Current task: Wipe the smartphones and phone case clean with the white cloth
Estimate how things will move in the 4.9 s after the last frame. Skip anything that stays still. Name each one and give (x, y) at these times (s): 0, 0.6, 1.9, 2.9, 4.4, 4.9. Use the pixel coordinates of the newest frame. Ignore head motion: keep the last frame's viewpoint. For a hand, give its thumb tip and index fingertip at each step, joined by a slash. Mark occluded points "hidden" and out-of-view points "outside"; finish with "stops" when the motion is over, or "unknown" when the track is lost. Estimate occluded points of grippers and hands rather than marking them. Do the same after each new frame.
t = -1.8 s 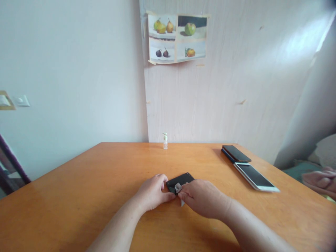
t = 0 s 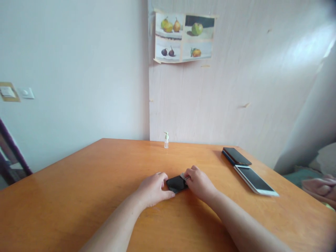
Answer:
small white cloth: (184, 177) (186, 177) (192, 167) hidden hidden hidden
left hand: (173, 195)/(167, 187) (175, 194)/(170, 185) (171, 185)/(172, 182) (175, 184)/(174, 187) stops
right hand: (189, 178)/(186, 179) (191, 177)/(188, 175) (192, 166)/(190, 169) (183, 172)/(180, 175) (177, 177)/(175, 180) (182, 174)/(179, 176)

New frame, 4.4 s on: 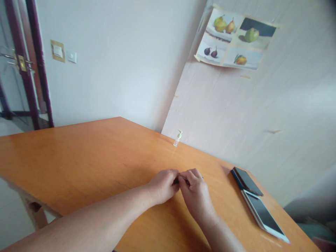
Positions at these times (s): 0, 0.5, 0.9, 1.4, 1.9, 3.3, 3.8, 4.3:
black smartphone: (177, 181) (179, 181) (186, 179) (184, 168) (186, 172) hidden (189, 166) (184, 162)
small white cloth: hidden hidden (198, 171) (203, 173) (206, 173) (181, 174) (183, 172) (204, 173)
left hand: (179, 184)/(178, 187) (179, 183)/(176, 186) (179, 178)/(176, 179) (177, 169)/(173, 171) (178, 170)/(174, 171) unknown
right hand: (184, 177)/(180, 179) (189, 176)/(185, 177) (200, 168)/(198, 172) (203, 168)/(203, 174) (205, 168)/(206, 173) (186, 175)/(183, 179) (188, 174)/(185, 177) (209, 165)/(209, 168)

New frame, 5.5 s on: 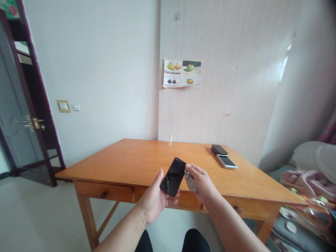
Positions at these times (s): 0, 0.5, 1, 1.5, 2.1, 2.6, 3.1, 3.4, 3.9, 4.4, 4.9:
black smartphone: (173, 177) (162, 184) (158, 182) (163, 192) (157, 199) (159, 199) (157, 199) (160, 202) (160, 202) (161, 194) (158, 201)
small white cloth: (190, 180) (179, 184) (168, 193) (180, 181) (167, 191) (174, 184) (162, 198) (171, 179) (171, 181) (157, 201) (160, 197)
left hand: (165, 173)/(177, 182) (155, 180)/(169, 189) (151, 181)/(164, 182) (154, 188)/(166, 192) (151, 193)/(161, 194) (152, 195)/(162, 197) (151, 194)/(159, 195) (154, 195)/(163, 197) (155, 196)/(162, 196) (155, 197)/(163, 200) (155, 197)/(165, 201)
right hand: (188, 165)/(187, 171) (182, 168)/(181, 173) (167, 191)/(165, 189) (183, 177)/(183, 176) (169, 187)/(173, 190) (175, 184)/(176, 181) (166, 208)/(158, 202) (174, 183)/(172, 184) (172, 186)/(173, 189) (166, 198)/(166, 202) (167, 196)/(169, 201)

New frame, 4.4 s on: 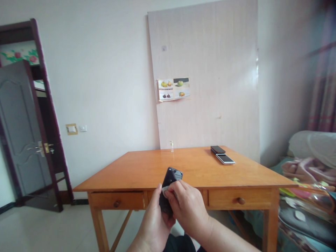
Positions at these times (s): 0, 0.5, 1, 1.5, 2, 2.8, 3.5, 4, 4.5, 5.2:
small white cloth: (165, 190) (168, 186) (178, 173) hidden hidden (164, 193) (169, 184) (164, 191) (169, 183) (166, 189)
right hand: (172, 186)/(173, 190) (173, 185)/(175, 189) (180, 175)/(181, 179) (174, 196)/(164, 188) (172, 208)/(160, 195) (169, 197)/(164, 198) (175, 187)/(169, 186) (171, 189)/(165, 189) (175, 186)/(171, 187) (173, 190)/(170, 190)

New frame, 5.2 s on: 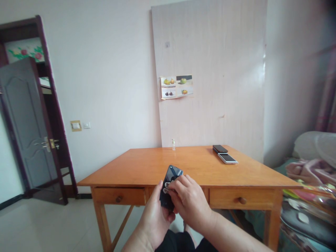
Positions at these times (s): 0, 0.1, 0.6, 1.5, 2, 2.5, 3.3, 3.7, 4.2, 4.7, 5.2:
black smartphone: (169, 185) (170, 188) (172, 190) (166, 183) (156, 196) (158, 200) (167, 169) (175, 166) (179, 164) (178, 162) (177, 159)
small white cloth: (167, 186) (177, 172) (181, 170) (180, 186) (158, 199) (159, 196) (193, 181) (200, 181) (202, 183) (199, 168) (194, 162)
left hand: (166, 184)/(172, 188) (165, 183)/(173, 189) (166, 183)/(176, 191) (159, 184)/(158, 171) (147, 182)/(164, 182) (150, 181)/(167, 183) (163, 159)/(168, 165) (175, 158)/(174, 159) (179, 160)/(178, 161) (186, 157)/(186, 158) (194, 164)/(197, 164)
right hand: (175, 187)/(171, 187) (179, 179)/(177, 180) (183, 173)/(183, 174) (179, 188)/(180, 191) (162, 202)/(159, 201) (166, 198)/(162, 198) (191, 177)/(194, 183) (199, 177)/(199, 180) (202, 178)/(201, 182) (200, 166)/(201, 167) (195, 159)/(194, 160)

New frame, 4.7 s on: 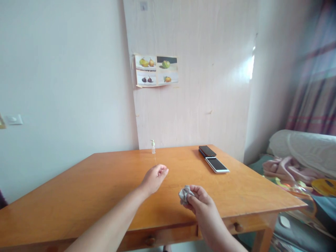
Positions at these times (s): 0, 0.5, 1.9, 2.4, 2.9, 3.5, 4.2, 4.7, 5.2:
black smartphone: (156, 179) (153, 179) (158, 174) (159, 172) (157, 172) stops
small white cloth: (185, 195) (178, 184) (178, 181) (168, 167) hidden hidden (162, 171) (165, 168) (162, 170)
left hand: (167, 171)/(167, 171) (177, 188)/(182, 187) (159, 184)/(156, 173) (162, 183)/(154, 175) stops
right hand: (187, 193)/(188, 191) (180, 179)/(178, 178) (178, 179)/(177, 181) (170, 165)/(169, 168) (167, 171)/(165, 174) (166, 172)/(164, 173) (168, 173)/(161, 172) (168, 172)/(163, 171) (167, 174)/(160, 172)

